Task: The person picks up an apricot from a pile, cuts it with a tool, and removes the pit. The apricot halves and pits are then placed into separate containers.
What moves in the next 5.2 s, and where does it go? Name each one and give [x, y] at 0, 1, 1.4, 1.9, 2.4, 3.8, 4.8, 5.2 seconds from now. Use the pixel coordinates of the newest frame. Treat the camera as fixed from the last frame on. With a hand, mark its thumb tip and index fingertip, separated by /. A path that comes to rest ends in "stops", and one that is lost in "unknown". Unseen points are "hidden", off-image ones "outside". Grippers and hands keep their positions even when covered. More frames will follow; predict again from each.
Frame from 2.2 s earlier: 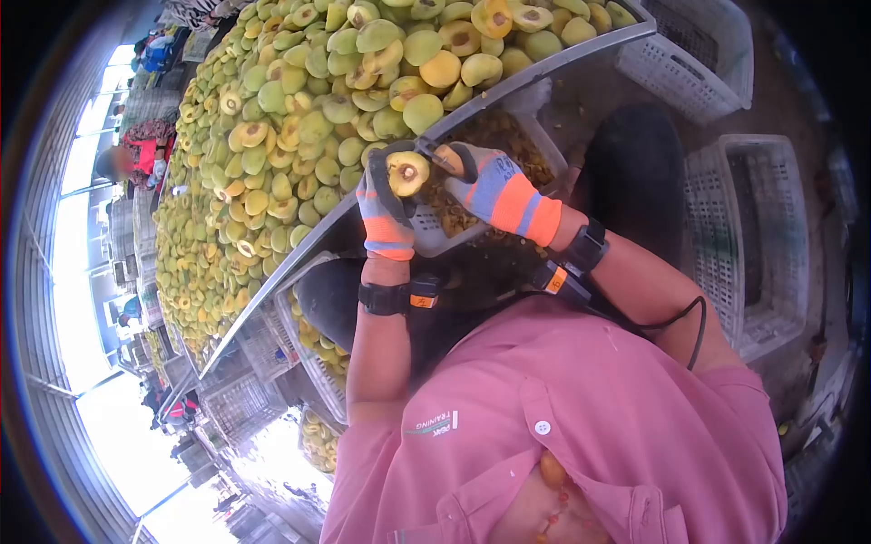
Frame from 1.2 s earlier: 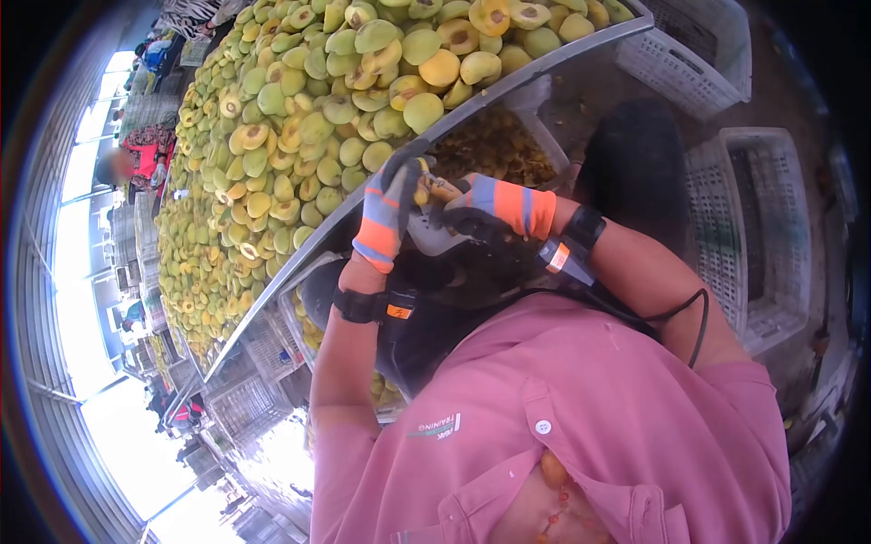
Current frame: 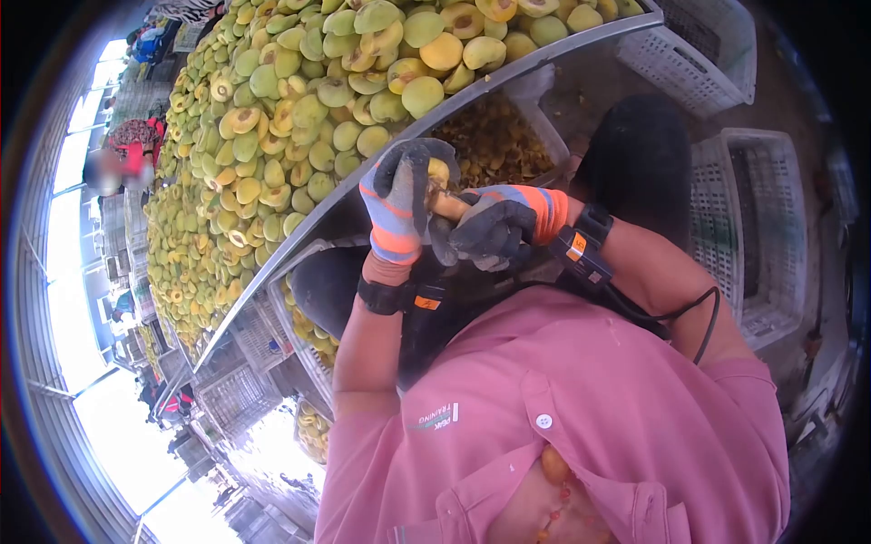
wooden-handled pitting tool: [448, 205] [463, 136] [470, 137] [460, 144] [445, 142] [456, 134] [441, 170] [447, 175]
yellow apricot half: hidden hidden hidden hidden [372, 163] [422, 162] [412, 168] [411, 173]
left hand: [426, 155]/[443, 155] [281, 284]/[270, 279] [394, 24]/outside [381, 131]/[364, 69] [395, 174]/[324, 104] [415, 173]/[389, 135] [400, 165]/[405, 150] [409, 168]/[407, 146]
right hand: [464, 230]/[457, 251] [447, 146]/[439, 155] [453, 152]/[450, 164] [444, 164]/[447, 178] [438, 166]/[438, 174] [438, 158]/[430, 161] [435, 221]/[433, 204] [436, 202]/[451, 211]

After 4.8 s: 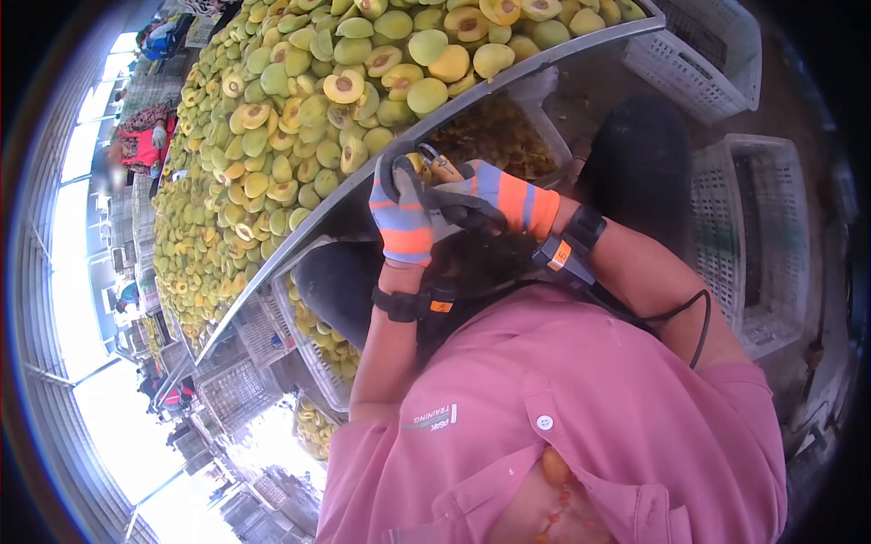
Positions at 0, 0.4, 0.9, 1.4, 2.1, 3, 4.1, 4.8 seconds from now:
wooden-handled pitting tool: [442, 169] [447, 173] [448, 182] [453, 190] [449, 182] [451, 190] [453, 206] [454, 194]
yellow apricot half: [414, 166] [413, 170] [423, 170] [420, 180] [430, 166] [422, 172] [435, 178] [447, 168]
left hand: [402, 162]/[408, 148] [410, 165]/[409, 144] [412, 161]/[421, 148] [427, 171]/[430, 153] [414, 151]/[427, 146] [432, 169]/[431, 149] [434, 172]/[444, 162] [462, 190]/[449, 155]
right hand: [435, 217]/[434, 201] [435, 199]/[451, 208] [444, 227]/[452, 225] [450, 234]/[445, 233] [467, 238]/[450, 228] [444, 210]/[451, 206] [444, 232]/[441, 231] [452, 217]/[449, 220]

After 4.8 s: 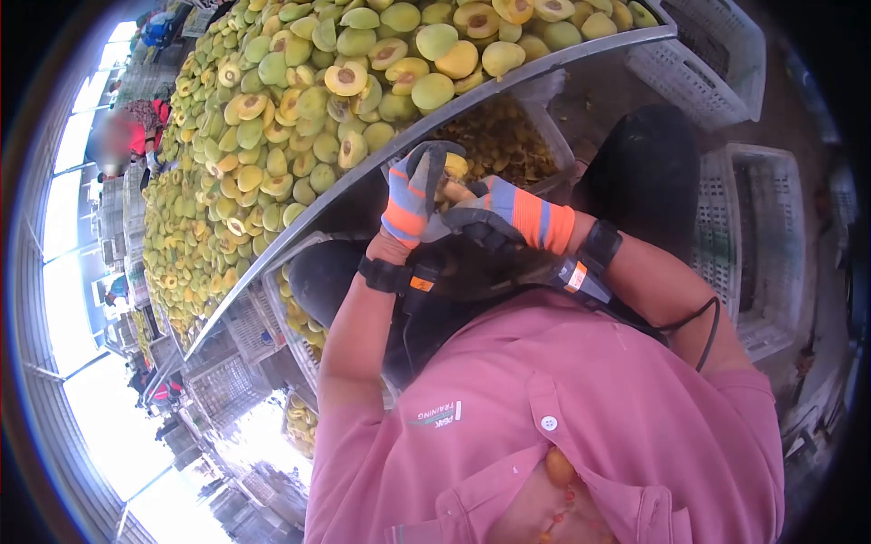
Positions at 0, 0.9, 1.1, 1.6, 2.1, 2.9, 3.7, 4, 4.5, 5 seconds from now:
wooden-handled pitting tool: [459, 194] [453, 179] [445, 189] [451, 192] [449, 177] [447, 144] [488, 135] [498, 111] [468, 129] [452, 169]
yellow apricot half: [453, 167] [283, 263] [287, 319] hidden hidden hidden hidden hidden hidden hidden
yellow apricot half: hidden hidden hidden hidden hidden [401, 160] [459, 138] [459, 116] [413, 168] [433, 163]
left hand: [468, 191]/[455, 154] [283, 251]/[277, 239] [268, 317]/[274, 311] [355, 335]/[361, 339] [363, 110]/[327, 96] [384, 162]/[389, 143] [442, 150]/[436, 139] [446, 172]/[432, 147] [414, 159]/[393, 140] [414, 150]/[424, 139]
right hand: [456, 218]/[453, 221] [448, 204]/[452, 200] [446, 216]/[450, 208] [450, 213]/[454, 206] [451, 199]/[450, 192] [431, 164]/[430, 171] [455, 152]/[455, 141] [471, 123]/[467, 136] [450, 148]/[451, 135] [457, 189]/[468, 177]

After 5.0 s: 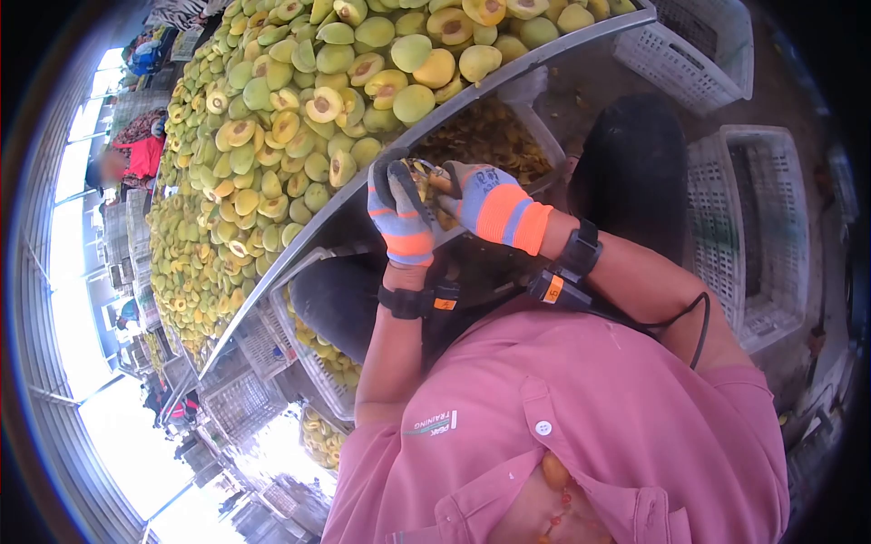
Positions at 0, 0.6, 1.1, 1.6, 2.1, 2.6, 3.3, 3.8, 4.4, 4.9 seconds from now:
wooden-handled pitting tool: [438, 181] [437, 166] [427, 162] [429, 171] [434, 192] [438, 194] [435, 190] [438, 198] [440, 208] [432, 241]
yellow apricot half: [416, 178] [404, 175] [404, 191] [404, 178] [407, 176] [420, 182] [417, 178] [423, 177] [423, 187] [417, 225]
left hand: [396, 167]/[406, 155] [377, 166]/[394, 147] [396, 183]/[390, 149] [379, 164]/[396, 151] [396, 167]/[403, 152] [408, 175]/[415, 162] [406, 160]/[408, 147] [404, 165]/[418, 154] [413, 173]/[426, 163] [408, 211]/[428, 209]
right hand: [444, 201]/[455, 187] [432, 193]/[442, 185] [411, 192]/[408, 172] [447, 197]/[448, 172] [435, 215]/[436, 199] [443, 217]/[442, 210] [435, 217]/[440, 214] [438, 223]/[450, 236] [441, 231]/[435, 238] [442, 264]/[448, 268]

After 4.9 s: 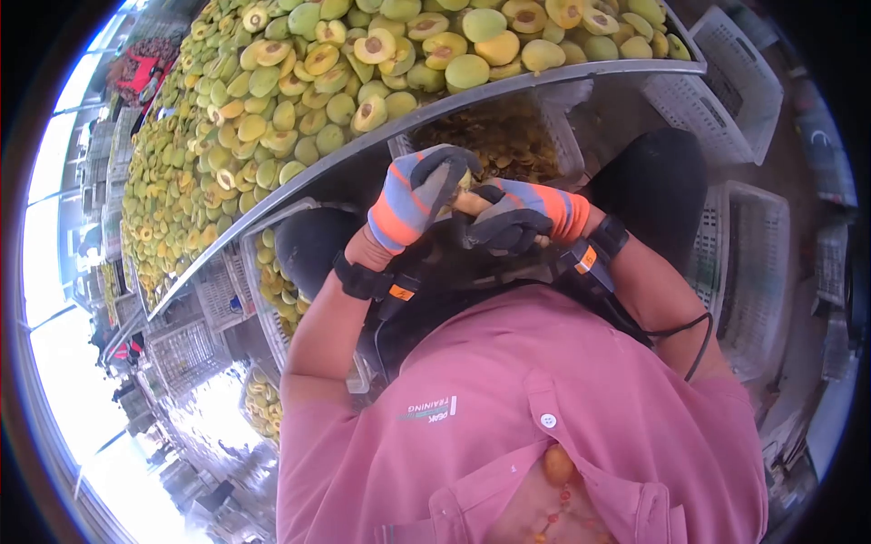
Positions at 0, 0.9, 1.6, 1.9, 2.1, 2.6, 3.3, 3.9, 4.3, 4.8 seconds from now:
wooden-handled pitting tool: [470, 203] [483, 145] [470, 135] [463, 114] [480, 109] [457, 147] [464, 189] [495, 141] [475, 147] [483, 97]
yellow apricot half: hidden hidden hidden [425, 127] [444, 119] [428, 143] [433, 157] hidden hidden hidden
yellow apricot half: [374, 46] [374, 46] [374, 46] [374, 46] [374, 46] [374, 46] [374, 46] [374, 46] [374, 46] [421, 85]
left hand: [460, 163]/[474, 169] [290, 274]/[279, 279] [391, 107]/[357, 92] [438, 151]/[412, 72] [462, 132]/[424, 78] [384, 119]/[415, 112] [453, 160]/[460, 150] [256, 234]/[239, 235] [379, 48]/[351, 27] [417, 80]/[400, 65]
right hand: [476, 228]/[477, 234] [470, 127]/[473, 142] [461, 151]/[463, 154] [447, 123]/[446, 128] [465, 129]/[460, 138] [454, 170]/[458, 154] [472, 220]/[443, 214] [478, 139]/[472, 145] [463, 165]/[477, 180] [466, 112]/[460, 110]

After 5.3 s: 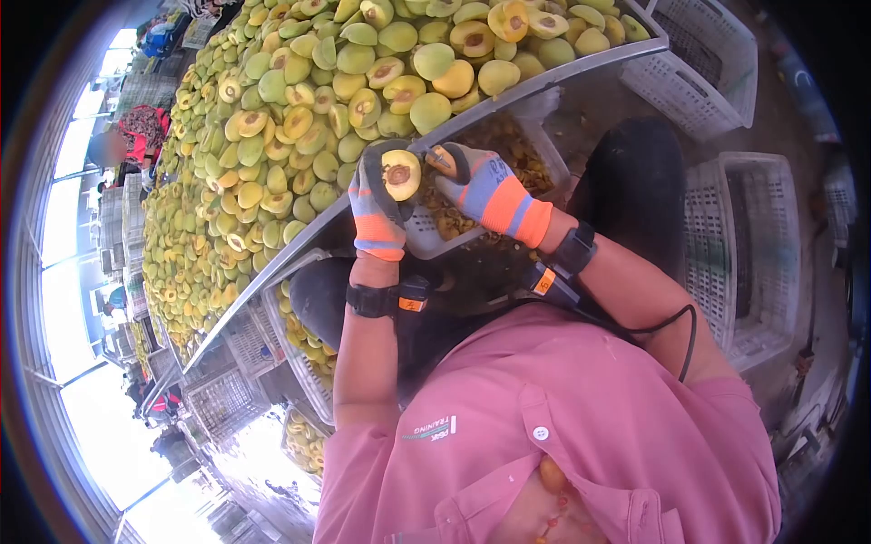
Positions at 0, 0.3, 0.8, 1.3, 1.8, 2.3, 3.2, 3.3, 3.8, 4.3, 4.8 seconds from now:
wooden-handled pitting tool: [441, 160] [434, 177] [445, 210] [445, 213] [437, 205] [445, 192] [440, 188] [439, 188] [428, 154] [438, 169] [432, 195]
yellow apricot half: [399, 174] [410, 177] [416, 188] [430, 190] [359, 237] hidden hidden hidden hidden hidden hidden
yellow apricot half: hidden hidden hidden hidden hidden hidden hidden hidden [396, 157] [420, 163] [371, 207]
left hand: [427, 181]/[400, 146] [382, 158]/[395, 151] [424, 181]/[427, 164] [418, 180]/[430, 176] [344, 220]/[349, 211] [265, 188]/[266, 185] [321, 117]/[278, 106] [322, 113]/[277, 103] [384, 136]/[393, 130] [393, 141]/[408, 137] [347, 187]/[364, 181]
right hand: [433, 181]/[433, 167] [435, 200]/[432, 184] [449, 236]/[447, 242] [440, 227]/[447, 242] [440, 218]/[441, 230] [429, 204]/[452, 222] [437, 211]/[438, 211] [436, 209]/[435, 208] [428, 177]/[427, 164] [442, 191]/[446, 176] [437, 227]/[427, 235]

